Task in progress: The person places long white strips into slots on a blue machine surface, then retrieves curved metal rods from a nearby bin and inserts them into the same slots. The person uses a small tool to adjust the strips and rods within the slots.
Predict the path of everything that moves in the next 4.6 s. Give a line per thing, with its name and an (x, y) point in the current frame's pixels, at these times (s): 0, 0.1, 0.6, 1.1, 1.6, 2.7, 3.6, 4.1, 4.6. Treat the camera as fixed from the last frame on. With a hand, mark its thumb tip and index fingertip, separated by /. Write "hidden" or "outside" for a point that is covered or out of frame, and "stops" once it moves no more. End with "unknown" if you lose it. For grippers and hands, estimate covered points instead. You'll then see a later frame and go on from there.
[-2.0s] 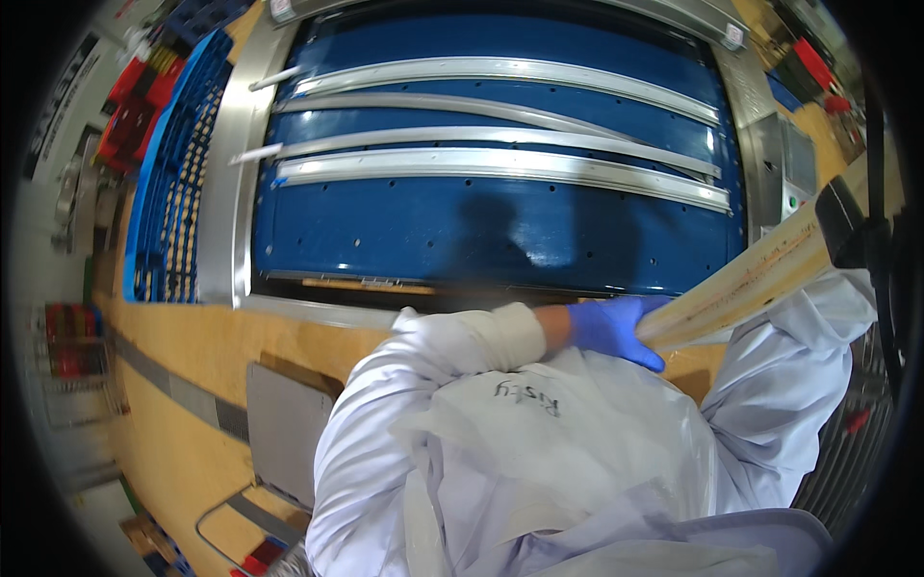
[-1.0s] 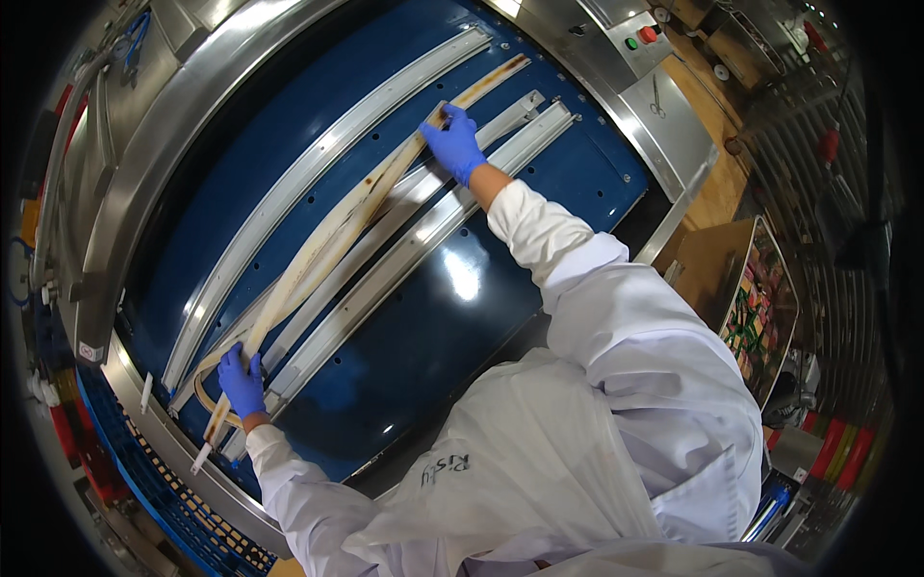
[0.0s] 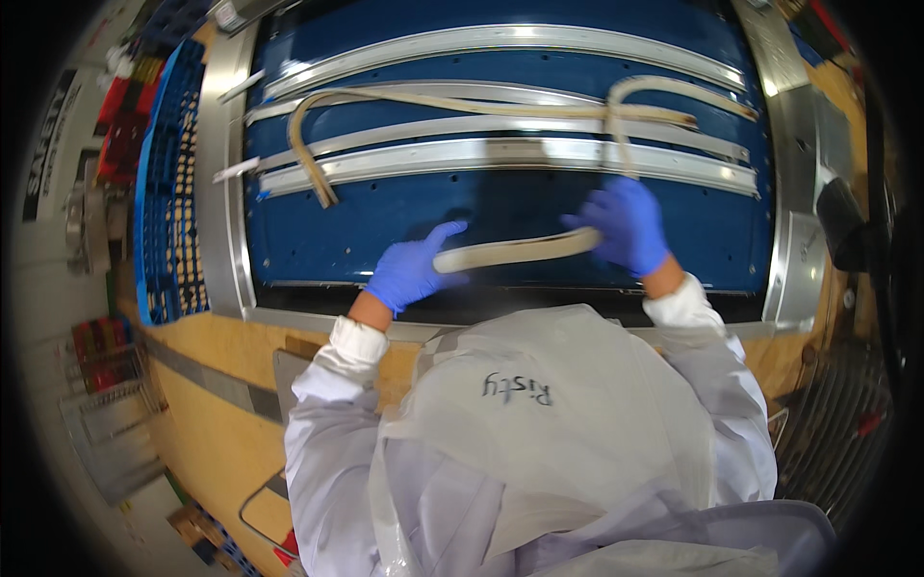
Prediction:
stained white rubber strip: (614, 231) (645, 222) (625, 248) (605, 224) (538, 215) (496, 206) (473, 241) (506, 244) (511, 194)
stained white rubber strip: (462, 105) (462, 105) (455, 112) (480, 113) stops
left hand: (465, 274)/(458, 231) (431, 263)/(424, 232) (298, 123)/(303, 123) (488, 246)/(500, 221) (350, 236)/(352, 212) (365, 285)/(354, 277) (330, 253)/(307, 269) (316, 256)/(312, 255) (282, 211)/(280, 205)
right hand: (574, 222)/(584, 218) (609, 220)/(615, 212) (602, 256)/(605, 240) (585, 229)/(580, 207) (674, 217)/(670, 196) (660, 207)/(678, 199) (701, 232)/(697, 234) (693, 243)/(699, 241) (726, 197)/(722, 196)

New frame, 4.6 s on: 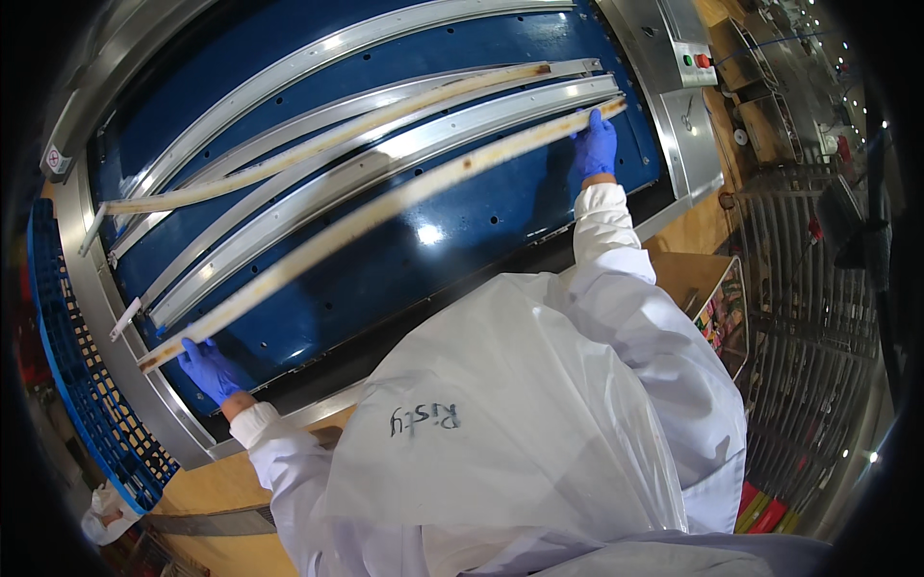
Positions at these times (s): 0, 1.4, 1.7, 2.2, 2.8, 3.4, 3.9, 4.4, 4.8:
stained white rubber strip: (383, 209) (361, 184) (321, 200) (286, 214) (280, 218) (364, 186) (407, 151) (404, 157) (393, 165)
left hand: (184, 343)/(179, 337) (218, 285)/(177, 292) (230, 275)/(185, 276) (215, 271)/(173, 283) (167, 308)/(155, 328) (185, 288)/(155, 307) (160, 299)/(142, 327) (158, 316)/(144, 324) (160, 321)/(147, 316)
right hand: (588, 107)/(584, 108) (455, 161)/(466, 111) (430, 155)/(439, 102) (368, 187)/(353, 151) (349, 187)/(334, 155) (350, 197)/(334, 156) (598, 82)/(618, 85) (595, 83)/(611, 83) (564, 82)/(590, 75)

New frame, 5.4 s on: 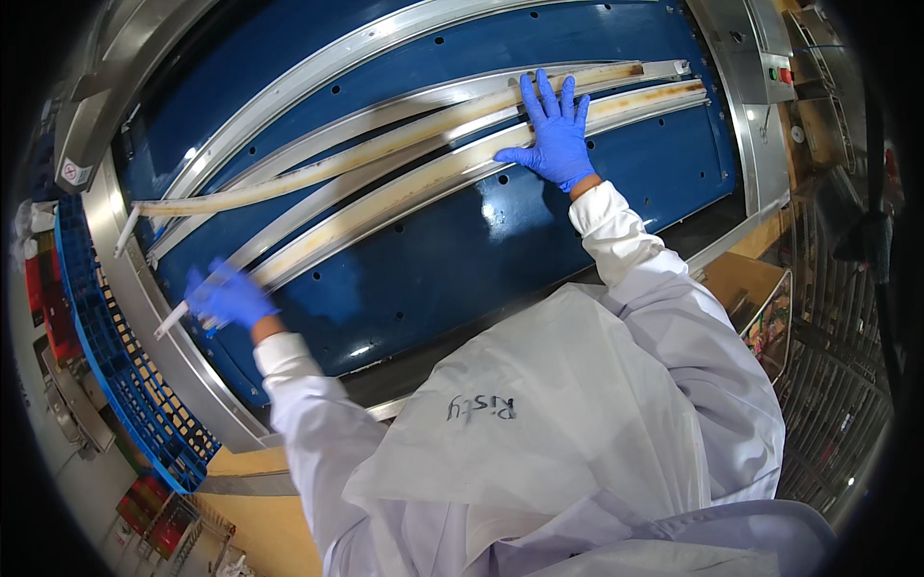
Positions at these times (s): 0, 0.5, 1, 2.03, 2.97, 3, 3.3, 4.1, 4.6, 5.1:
stained white rubber strip: (440, 175) (524, 140) (523, 123) (340, 255) (333, 233) (333, 235) (331, 225) (318, 233) (321, 234) (324, 228)
small thin metal tool: (767, 120) (767, 118) (767, 117) (358, 343) (203, 365) (204, 363) (201, 357) stops
left hand: (225, 260)/(201, 266) (338, 188)/(288, 165) (393, 225)/(351, 198) (417, 330)/(392, 286) (220, 384)/(207, 362) (219, 383)/(207, 360) (212, 370)/(205, 353) (200, 360)/(200, 350) stops
right hand: (492, 157)/(519, 79) (538, 123)/(559, 72) (731, 111)/(741, 116) (399, 315)/(386, 307) (244, 317)/(216, 314) (244, 318)/(216, 316) (241, 315)/(211, 316) (227, 321)/(208, 320) (229, 318)/(209, 319) (233, 316)/(208, 311)

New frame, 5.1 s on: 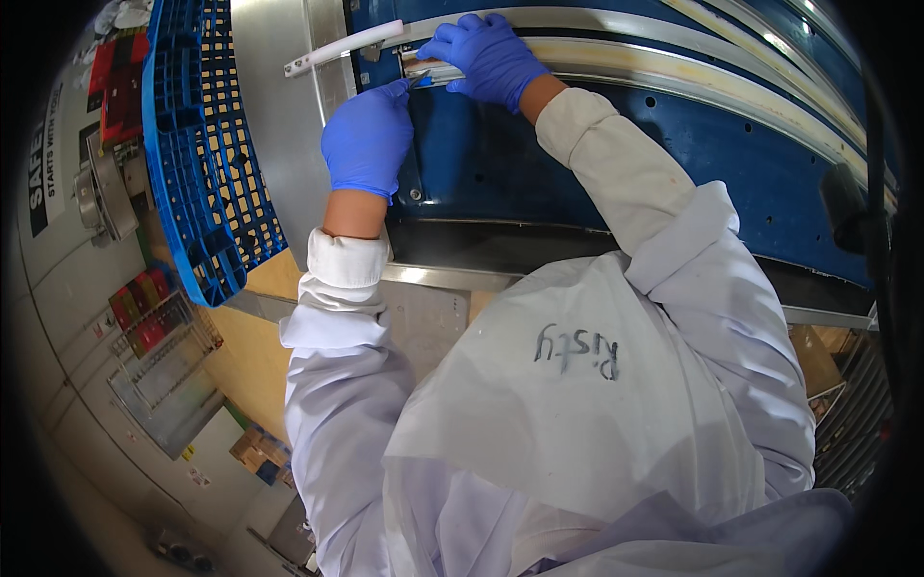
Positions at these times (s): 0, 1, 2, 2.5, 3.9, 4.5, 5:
stained white rubber strip: (676, 68) (685, 74) (688, 73) (685, 72) (694, 75) stops
small thin metal tool: (411, 82) (428, 74) (452, 72) (349, 99) (473, 68) (490, 66) (460, 73)
left hand: (399, 95)/(399, 84) (418, 91)/(413, 83) (437, 82)/(437, 79) (348, 109)/(347, 103) (457, 78)/(457, 72) (474, 81)/(471, 71) (445, 81)/(443, 73)
right hand: (454, 77)/(423, 52) (489, 77)/(455, 47) (487, 74)/(456, 48) (487, 74)/(454, 48) (546, 73)/(525, 32) (545, 72)/(525, 33) unknown

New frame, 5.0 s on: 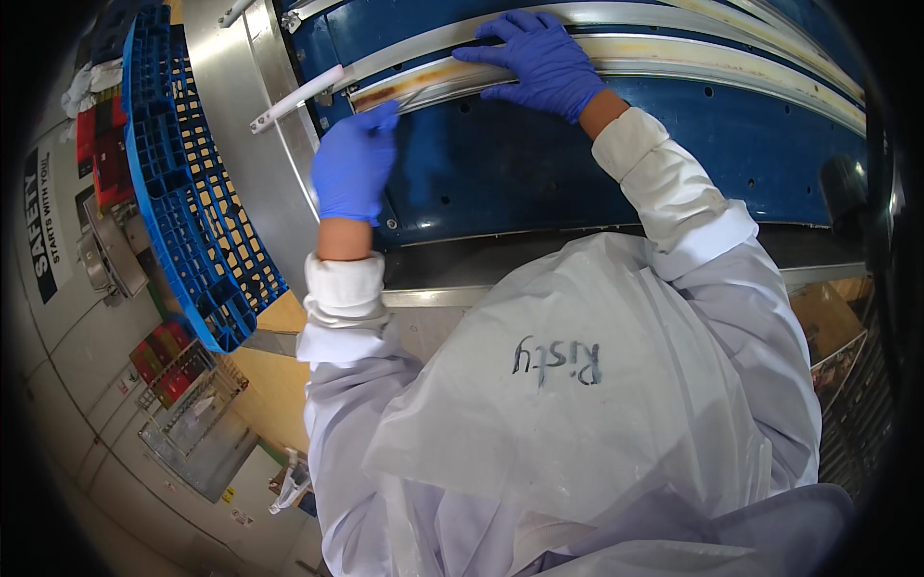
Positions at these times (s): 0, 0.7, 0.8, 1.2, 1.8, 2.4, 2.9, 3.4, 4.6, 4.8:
small thin metal tool: (404, 104) (343, 130) (345, 126) (436, 91) (439, 85) (462, 85) (463, 84) (463, 83) (483, 77) (491, 77)
left hand: (391, 116)/(389, 108) (334, 139)/(331, 131) (333, 138)/(331, 131) (425, 110)/(418, 100) (426, 103)/(423, 94) (448, 100)/(441, 93) (454, 100)/(445, 90) (451, 96)/(445, 92) (466, 90)/(461, 86) (477, 96)/(466, 89)

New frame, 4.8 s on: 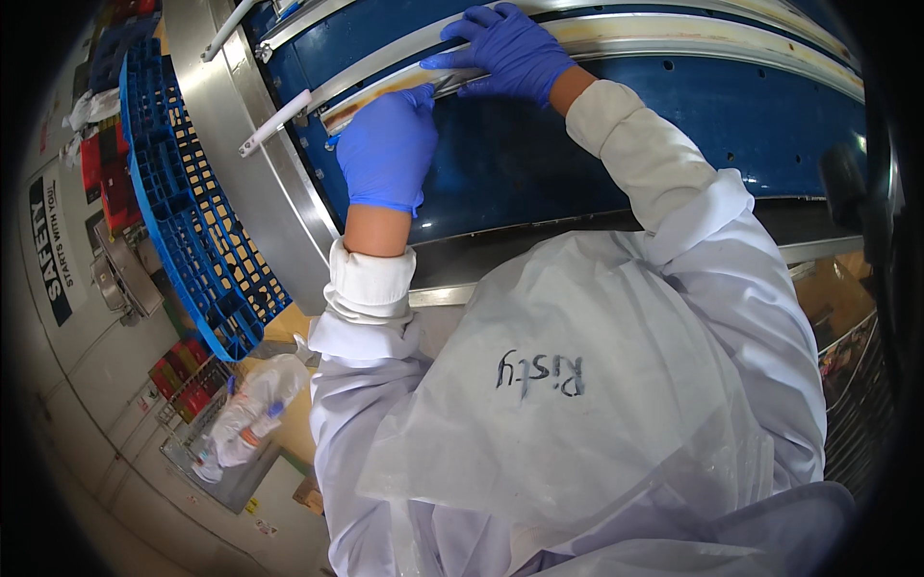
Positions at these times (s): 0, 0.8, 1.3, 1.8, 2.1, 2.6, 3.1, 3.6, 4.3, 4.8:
stained white rubber strip: (603, 27) (604, 28) (633, 28) (634, 29) (627, 29) stops
small thin metal tool: (440, 84) (437, 86) (291, 163) (444, 85) (444, 87) (448, 81) (447, 81) (462, 75) (443, 87) (470, 72)
left hand: (428, 105)/(420, 98) (423, 97)/(417, 95) (302, 173)/(294, 160) (441, 117)/(436, 94) (438, 116)/(433, 97) (439, 104)/(434, 96) (438, 99)/(432, 92) (454, 93)/(445, 85) (425, 113)/(418, 100) (460, 87)/(454, 81)
right hand: (465, 86)/(430, 63) (464, 86)/(429, 62) (554, 65)/(516, 35) (525, 74)/(487, 48) (522, 76)/(483, 50) (504, 82)/(467, 56) (503, 76)/(468, 56) (503, 78)/(465, 59) (499, 75)/(462, 59) (509, 80)/(473, 55)

